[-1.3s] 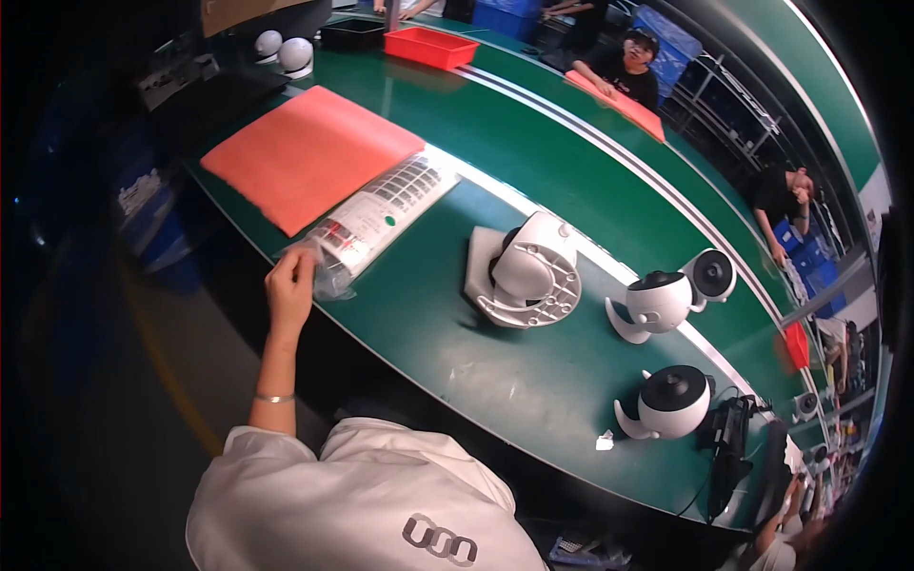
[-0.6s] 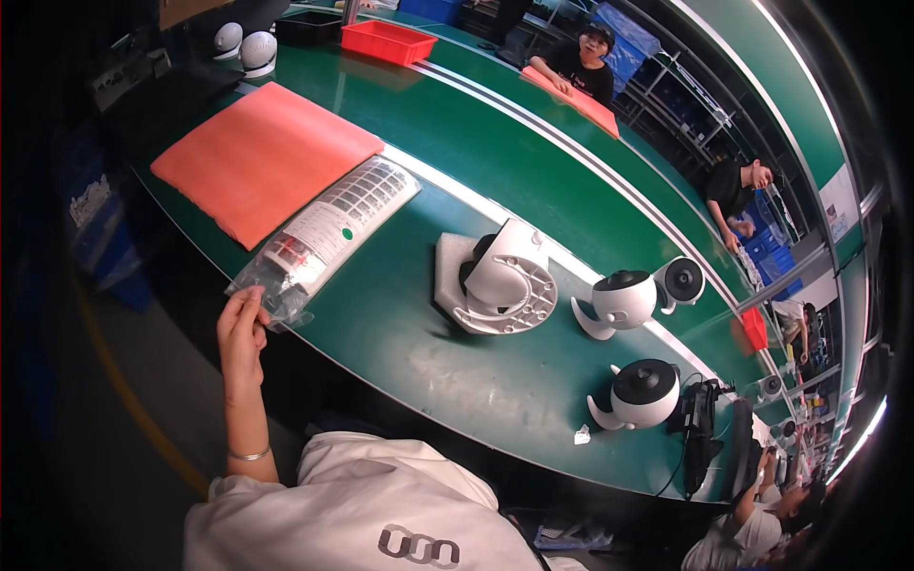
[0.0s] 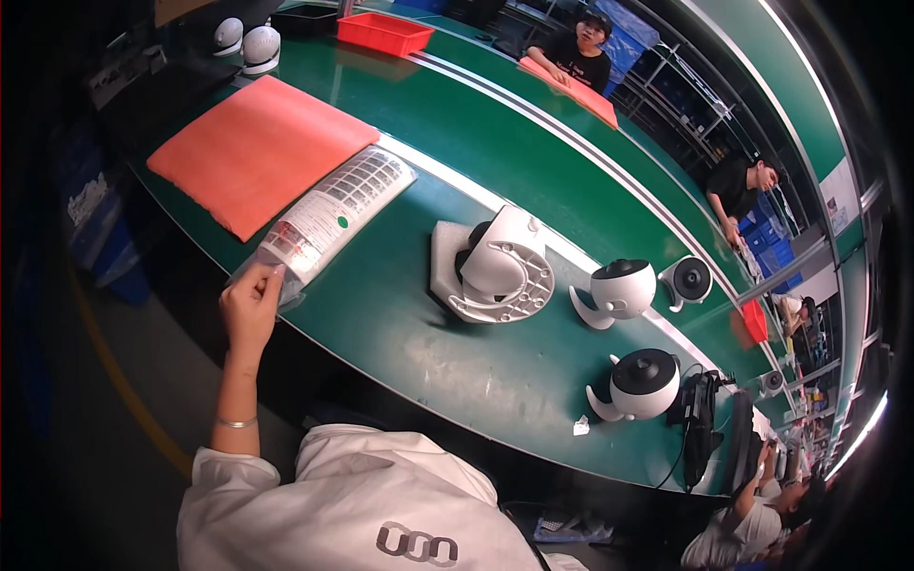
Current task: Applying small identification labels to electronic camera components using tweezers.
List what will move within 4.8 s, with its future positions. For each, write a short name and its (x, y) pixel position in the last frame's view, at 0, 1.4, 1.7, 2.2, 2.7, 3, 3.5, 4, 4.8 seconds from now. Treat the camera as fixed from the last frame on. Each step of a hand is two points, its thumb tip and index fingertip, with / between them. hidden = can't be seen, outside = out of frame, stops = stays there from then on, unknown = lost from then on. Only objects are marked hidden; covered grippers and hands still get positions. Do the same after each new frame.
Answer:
white round camera with curved base: (503, 266) (503, 266) (503, 266) (519, 249) stops
sheet of small printed labels: hidden (157, 381) (398, 354) (419, 378) (510, 390) (497, 402) (486, 375) (486, 370) (524, 339)
black tweezers: hidden (547, 422) (571, 280) (563, 269) (579, 320) (550, 349) (577, 351) (586, 362) (601, 382)
left hand: (281, 272)/(273, 275) (81, 328)/(72, 311) (397, 319)/(390, 303) (455, 323)/(446, 311) (500, 398)/(519, 405) (488, 410)/(506, 411) (497, 366)/(522, 357) (414, 257)/(478, 281) (495, 359)/(506, 282)
right hand: (491, 518)/(495, 525) (510, 429)/(509, 399) (537, 316)/(561, 243) (531, 299)/(556, 226) (584, 310)/(517, 277) (508, 388)/(489, 334) (530, 378)/(511, 324) (530, 444)/(506, 457) (534, 356)/(558, 320)

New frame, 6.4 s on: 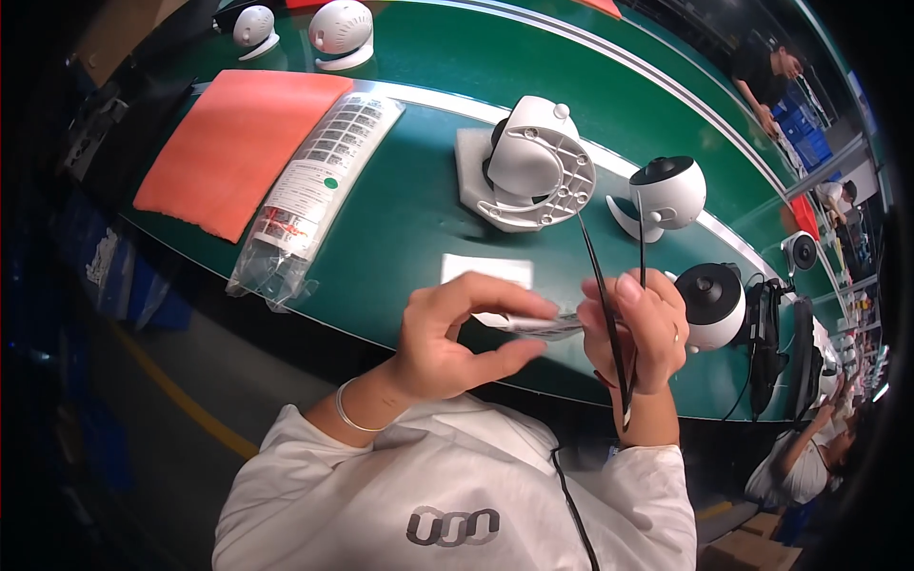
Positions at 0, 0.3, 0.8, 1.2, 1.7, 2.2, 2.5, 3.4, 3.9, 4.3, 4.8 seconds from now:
white round camera with curved base: (537, 164) (537, 164) (537, 164) (537, 164) (537, 164) (537, 164) (537, 164) (555, 169) (612, 75) (623, 81) (623, 81)
white round camera with curved base: (341, 31) (341, 31) (341, 31) (341, 31) (341, 31) (341, 31) (341, 31) (341, 31) (341, 31) outside (486, 26)
sheet of small printed labels: (507, 304) (526, 306) (533, 304) (503, 299) (487, 298) (487, 297) (486, 298) (490, 300) stops
black tweezers: (611, 314) (617, 314) (621, 367) (640, 323) (566, 289) (570, 276) (589, 255) (551, 91) (578, 64) (597, 47) (617, 28)
left hand: (534, 347)/(537, 308) (534, 324)/(535, 309) (527, 312)/(533, 267) (502, 316)/(501, 239) (462, 315)/(461, 271) (461, 316)/(463, 274) (463, 316)/(465, 274) (472, 319)/(480, 286) (476, 328)/(481, 295) (475, 327)/(480, 295) (480, 312)/(484, 276)
right hand: (555, 304)/(601, 280) (565, 313)/(622, 267) (575, 363)/(593, 342) (607, 316)/(616, 306) (557, 285)/(548, 254) (555, 270)/(546, 247) (560, 255)/(561, 238) (552, 146)/(547, 102) (587, 70)/(618, 42) (505, 66)/(543, 23) (586, 44)/(594, 39)

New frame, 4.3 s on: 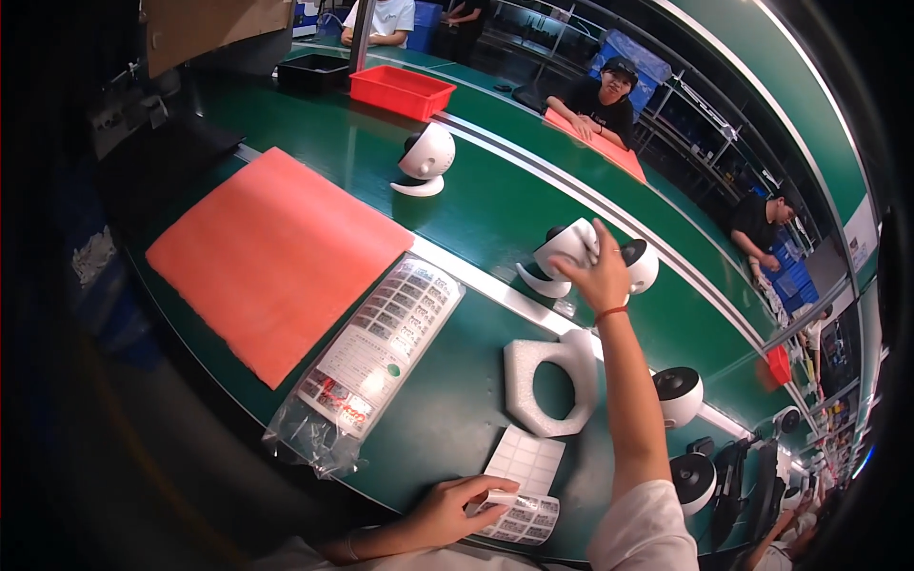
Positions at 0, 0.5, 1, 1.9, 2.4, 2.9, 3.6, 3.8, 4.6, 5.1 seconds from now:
white round camera with curved base: (566, 254) (611, 293) (599, 394) (584, 387) stops
sheet of small printed labels: (520, 490) (525, 490) (507, 487) (520, 489) (539, 489) (536, 499) (537, 500) (540, 503) (529, 501) (521, 499)
black tweezers: (651, 272) (670, 250) (652, 278) (616, 328) (581, 503) (671, 500) (610, 511) (609, 514) (621, 499) (588, 496)
left hand: (504, 510)/(511, 485) (510, 499)/(517, 471) (479, 489)/(481, 465) (495, 493)/(500, 475) (518, 487)/(514, 471) (527, 483)/(526, 474) (532, 491)/(528, 462) (530, 493)/(528, 437) (521, 497)/(522, 468) (511, 501)/(510, 474)
right hand: (558, 261)/(601, 221) (642, 268)/(643, 252) (576, 353)/(562, 288) (603, 355)/(591, 335) (555, 503)/(568, 482) (685, 490)/(638, 479) (577, 512)/(590, 497) (572, 511)/(586, 498) (593, 496)/(598, 485) (576, 479)/(572, 468)

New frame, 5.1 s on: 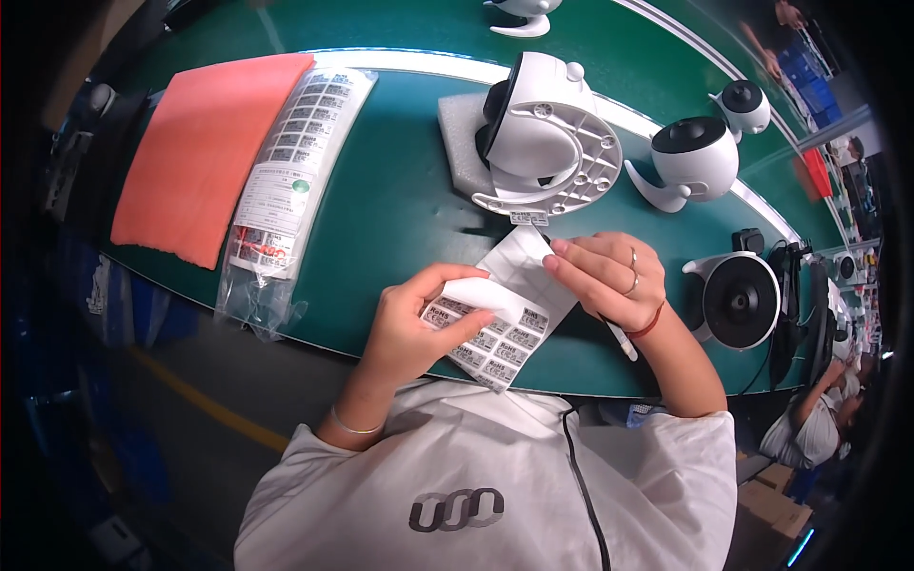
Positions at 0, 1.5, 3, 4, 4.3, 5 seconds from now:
white round camera with curved base: (524, 11) (524, 11) (644, 38) (562, 156) (539, 154) (527, 149)
sheet of small printed labels: (503, 311) (503, 312) (509, 312) (505, 318) (499, 318) (476, 317)
black tweezers: (593, 300) hidden hidden (563, 37) (561, 32) (588, 337)
left hand: (489, 316)/(480, 277) (495, 324)/(487, 286) (493, 324)/(493, 303) (476, 323)/(466, 262) (466, 314)/(460, 267) (449, 298)/(419, 265)
right hand: (572, 274)/(557, 255) (707, 99)/(684, 77) (663, 64)/(665, 8) (577, 125)/(553, 60) (540, 69)/(539, 43) (507, 332)/(526, 266)

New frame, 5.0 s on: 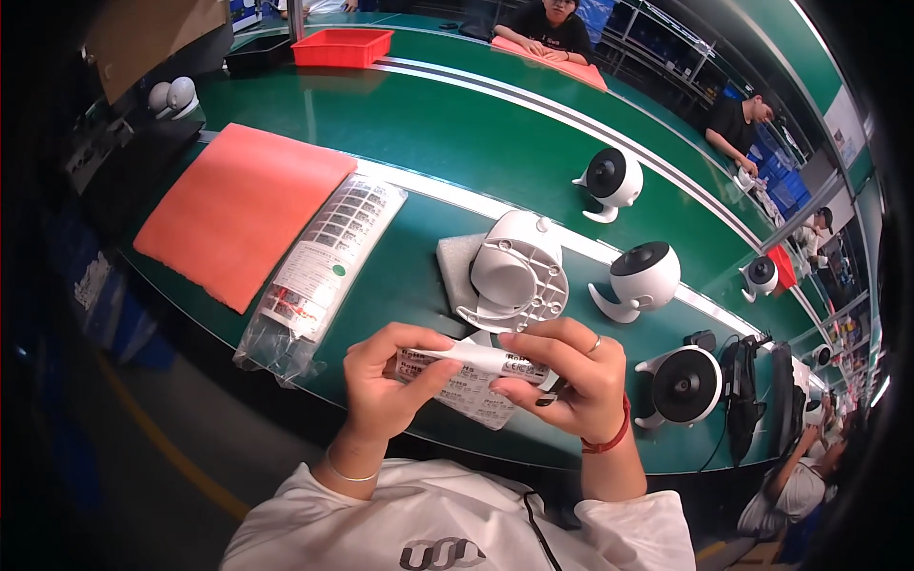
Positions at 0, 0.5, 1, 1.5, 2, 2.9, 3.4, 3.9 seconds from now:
sheet of small printed labels: (474, 377) (476, 390) (479, 389) (483, 374) (482, 376) (460, 384) (459, 389) (457, 391)
black tweezers: (550, 391) (548, 396) (531, 395) (554, 388) (579, 379) (544, 392) (537, 378) (535, 362)
left hand: (456, 364)/(439, 339) (478, 387)/(468, 368) (478, 388)/(476, 376) (473, 351)/(468, 342) (470, 357)/(466, 346) (442, 388)/(449, 376) stops
right hand: (495, 389)/(511, 343) (499, 379)/(510, 380) (494, 389)/(504, 382) (687, 373)/(625, 355) (538, 388)/(551, 351) (528, 378)/(521, 361) (526, 375)/(513, 344) (523, 359)/(526, 342)

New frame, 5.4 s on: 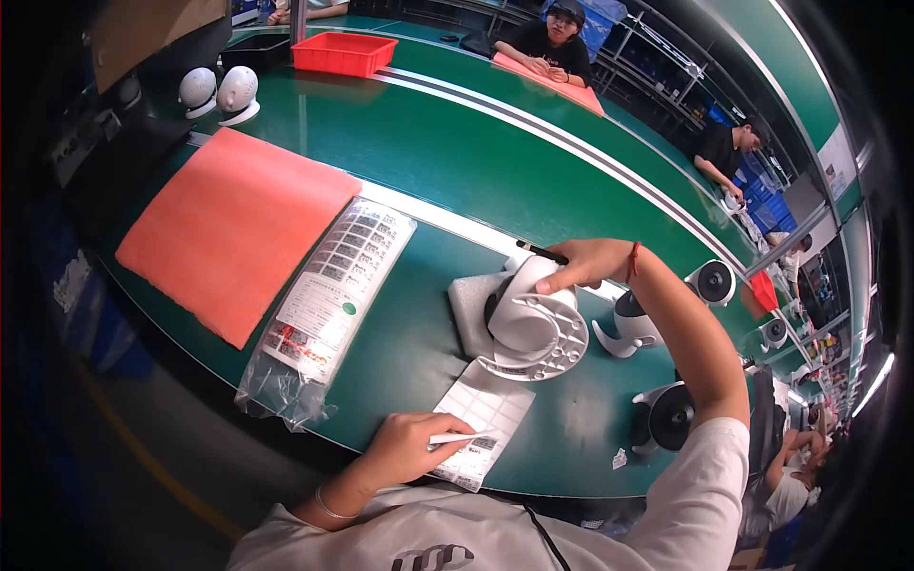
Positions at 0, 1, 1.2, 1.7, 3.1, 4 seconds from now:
white round camera with curved base: (536, 317) (588, 192) (599, 205) (656, 243) stops
white round camera with curved base: (633, 323) (633, 323) (633, 323) (653, 317) (571, 320) (573, 316)
sheet of small printed labels: (480, 425) (474, 426) (473, 426) (475, 416) (485, 416) (522, 411)
black tweezers: (541, 251) (584, 181) (598, 202) (685, 306) (601, 254) (582, 407)
left hand: (463, 442)/(467, 431) (460, 442)/(460, 431) (458, 441)/(459, 429) (453, 422)/(459, 409) (475, 395)/(477, 385) (512, 383)/(506, 361)
right hand: (534, 288)/(535, 272) (577, 206)/(607, 167) (596, 227)/(612, 195) (657, 325)/(688, 287) (602, 304)/(576, 266) (543, 403)/(551, 361)

